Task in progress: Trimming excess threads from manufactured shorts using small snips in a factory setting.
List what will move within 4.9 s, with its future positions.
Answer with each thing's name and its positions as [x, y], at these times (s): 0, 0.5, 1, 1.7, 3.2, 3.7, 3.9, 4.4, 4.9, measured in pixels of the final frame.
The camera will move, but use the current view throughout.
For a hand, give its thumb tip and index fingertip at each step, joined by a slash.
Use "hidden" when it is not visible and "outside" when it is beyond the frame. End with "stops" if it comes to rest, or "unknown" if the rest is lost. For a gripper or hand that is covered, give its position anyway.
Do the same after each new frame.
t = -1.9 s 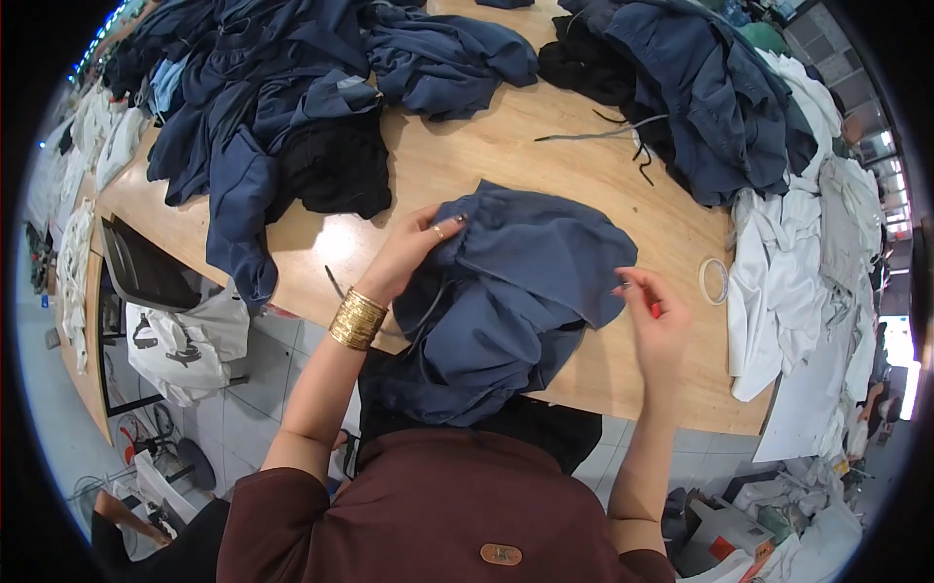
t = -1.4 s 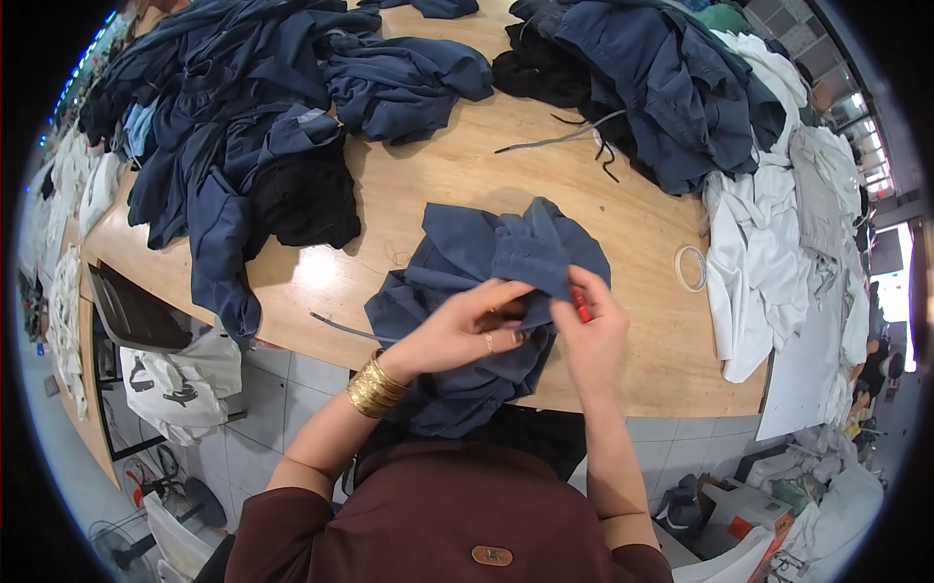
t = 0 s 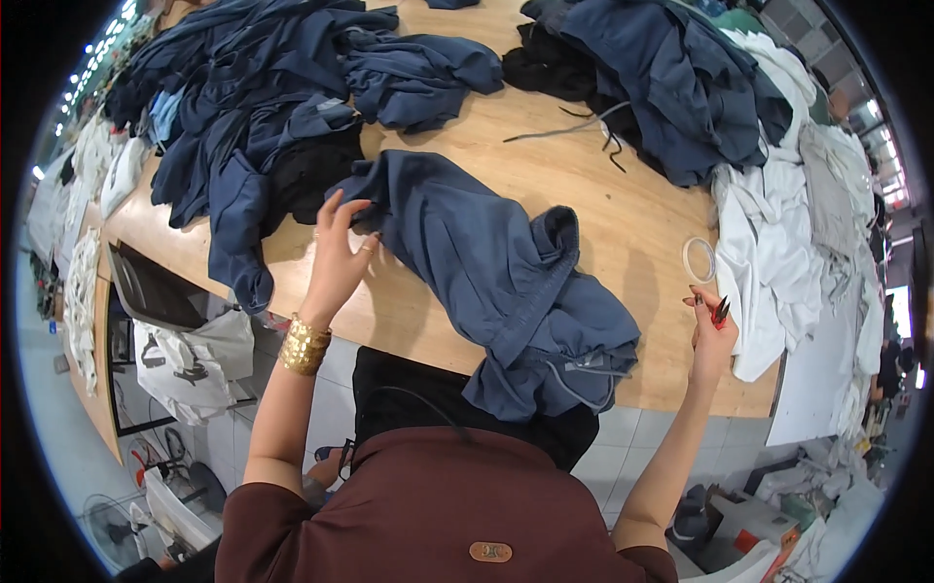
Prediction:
navy blue drawstring shorts: [496, 277] [510, 287] [584, 277] [555, 230] [607, 180] [660, 171] [631, 175] [640, 140] [778, 282]
red-handled thread snips: [719, 312] [676, 344] [691, 242] [604, 324] [786, 133] hidden [863, 127] hidden hidden
left hand: [373, 235]/[367, 202] [570, 279]/[555, 240] [667, 195]/[689, 186] [381, 197]/[402, 192] [495, 113]/[507, 89] [520, 68]/[554, 51] [408, 45]/[449, 38] outside [651, 237]/[716, 181]
right hand: [698, 299]/[696, 289] [651, 329]/[642, 323] [658, 252]/[644, 211] [602, 323]/[602, 309] [787, 141]/[786, 121] [828, 48]/[818, 41] [861, 144]/[855, 147] [877, 150]/[880, 167] [892, 168]/[888, 151]

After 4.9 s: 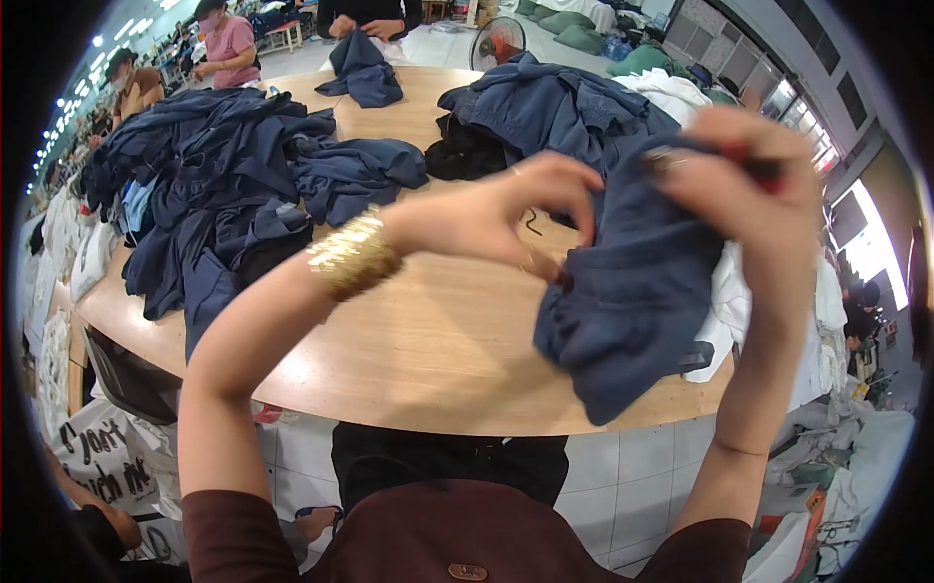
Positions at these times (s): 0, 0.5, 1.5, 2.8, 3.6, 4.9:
navy blue drawstring shorts: [639, 277] [542, 202] [456, 321] outside hidden hidden
black shorts: [302, 266] [302, 266] [302, 266] [302, 266] [251, 241] [429, 273]
red-handled thread snips: [762, 171] [775, 207] [532, 446] outside [464, 263] [529, 353]
left hand: [550, 279]/[591, 225] [370, 121]/[366, 107] [306, 346]/[311, 327] [317, 348]/[316, 327] [327, 242]/[336, 224] [331, 349]/[341, 321]
right hand: [688, 159]/[691, 148] [751, 183]/[753, 179] [526, 454]/[515, 419] [652, 25]/[655, 14] [434, 270]/[438, 230] [513, 356]/[512, 335]

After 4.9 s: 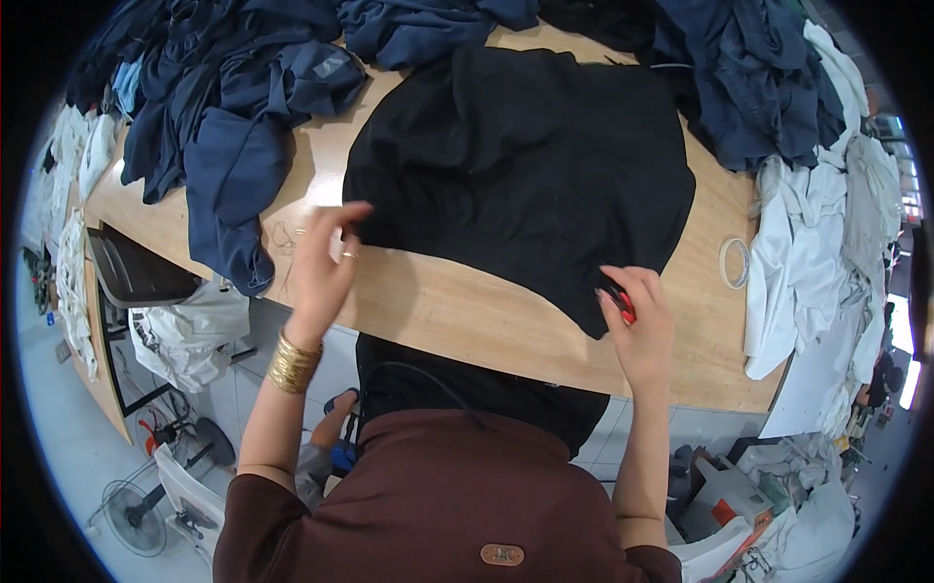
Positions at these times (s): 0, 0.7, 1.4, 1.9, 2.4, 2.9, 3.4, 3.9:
red-handled thread snips: [622, 303] [587, 277] [595, 323] [600, 332] [599, 321] [578, 320] [620, 329] [698, 338]
left hand: [356, 248]/[371, 209] [514, 264]/[524, 276] [516, 261]/[530, 286] [521, 267]/[536, 307] [527, 285]/[519, 335] [529, 285]/[520, 336] [525, 291]/[521, 338] [522, 298]/[538, 330]
right hand: [600, 298]/[607, 272] [557, 271]/[552, 261] [561, 326]/[561, 314] [575, 320]/[574, 304] [578, 336]/[599, 310] [568, 330]/[586, 314] [570, 326]/[595, 295] [656, 313]/[659, 310]

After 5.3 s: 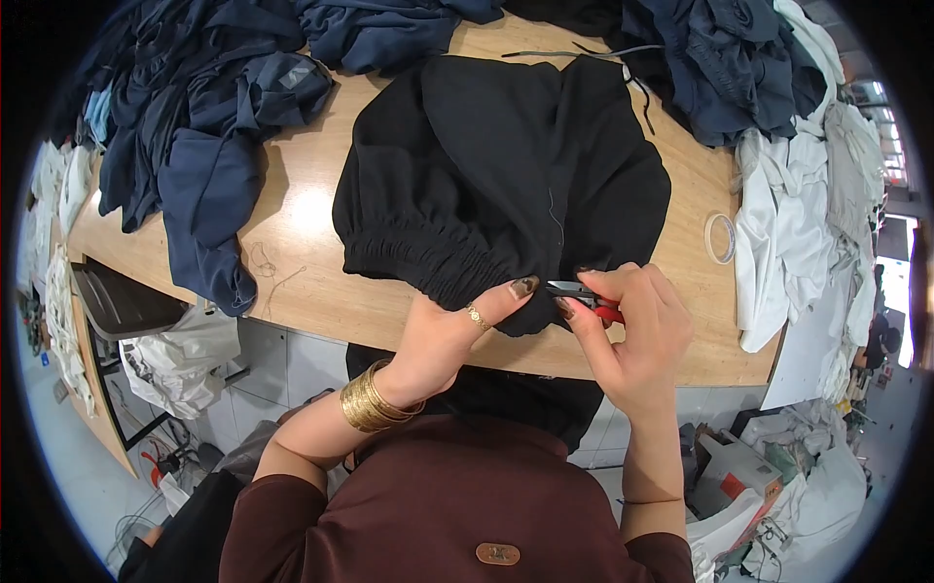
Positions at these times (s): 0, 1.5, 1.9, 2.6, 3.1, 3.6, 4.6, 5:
black shorts: [502, 187] [506, 188] [512, 190] [513, 190] [515, 190] [517, 193] [514, 200] [531, 218]
red-handled thread snips: [587, 300] [587, 311] [588, 309] [588, 310] [587, 308] [648, 304] [659, 313] [671, 278]
left hand: [518, 288]/[516, 258] [519, 281]/[529, 269] [524, 284]/[533, 272] [527, 279]/[535, 270] [527, 276]/[536, 276] [500, 261]/[527, 273] [313, 172]/[364, 164] [488, 235]/[498, 189]
right hand: [568, 301]/[591, 285] [567, 308]/[594, 294] [569, 304]/[594, 293] [575, 306]/[595, 295] [574, 305]/[594, 295] [615, 279]/[628, 273] [620, 305]/[625, 274] [648, 267]/[657, 293]

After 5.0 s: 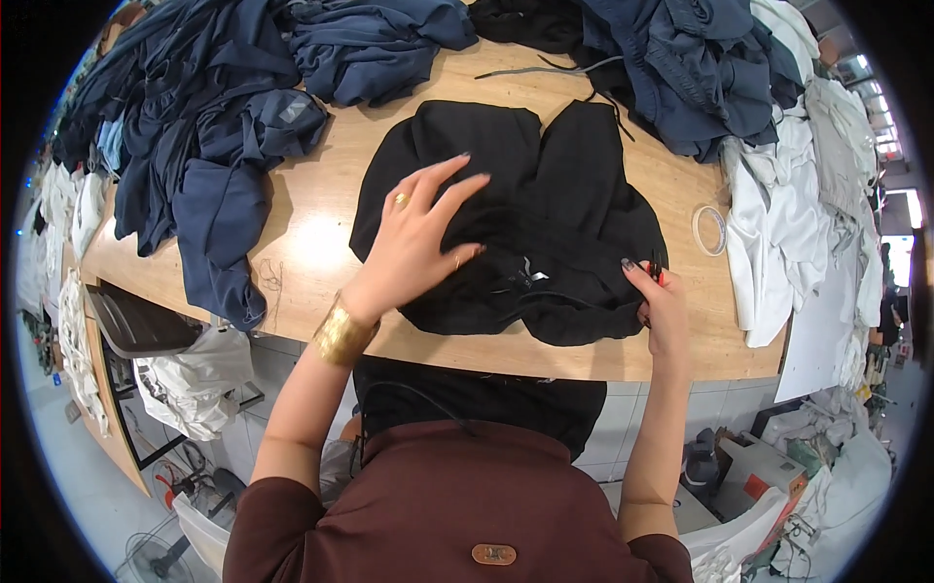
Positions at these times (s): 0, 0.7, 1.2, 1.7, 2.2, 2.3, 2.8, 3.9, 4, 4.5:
red-handled thread snips: [654, 270] [629, 248] [664, 266] [649, 287] [637, 297] [628, 297] [655, 300] [595, 320] stops
left hand: [471, 242]/[475, 199] [437, 223]/[435, 235] [437, 243]/[440, 255] [512, 274]/[515, 287] [533, 287]/[534, 294] [533, 284]/[535, 292] [523, 273]/[529, 290] [537, 287]/[520, 300] stops
right hand: [631, 261]/[642, 285] [583, 280]/[587, 266] [617, 288]/[623, 284] [598, 309]/[597, 299] [588, 314]/[588, 305] [579, 309]/[581, 302] [601, 313]/[601, 307] [572, 321]/[600, 312] stops

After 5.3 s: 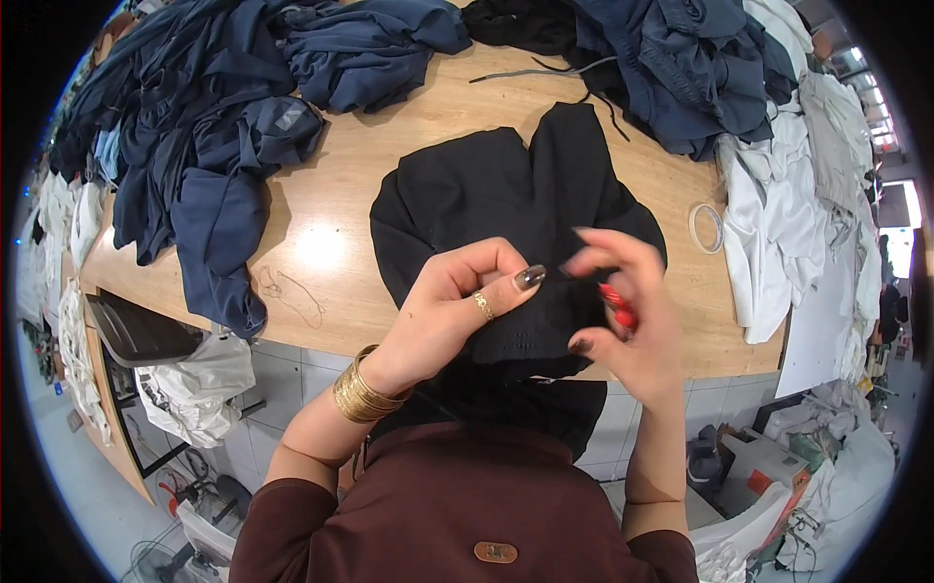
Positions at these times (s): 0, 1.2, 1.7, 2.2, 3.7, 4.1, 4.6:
red-handled thread snips: [617, 308] [623, 303] [609, 327] [605, 328] [592, 339] stops
left hand: [528, 282]/[525, 295] [517, 339]/[535, 305] [520, 343]/[537, 311] [517, 346]/[535, 310] [516, 321]/[542, 311] stops
right hand: [565, 323]/[589, 270] [593, 315]/[620, 281] [590, 333]/[612, 318] [580, 335]/[604, 323] [576, 341]/[598, 330] stops

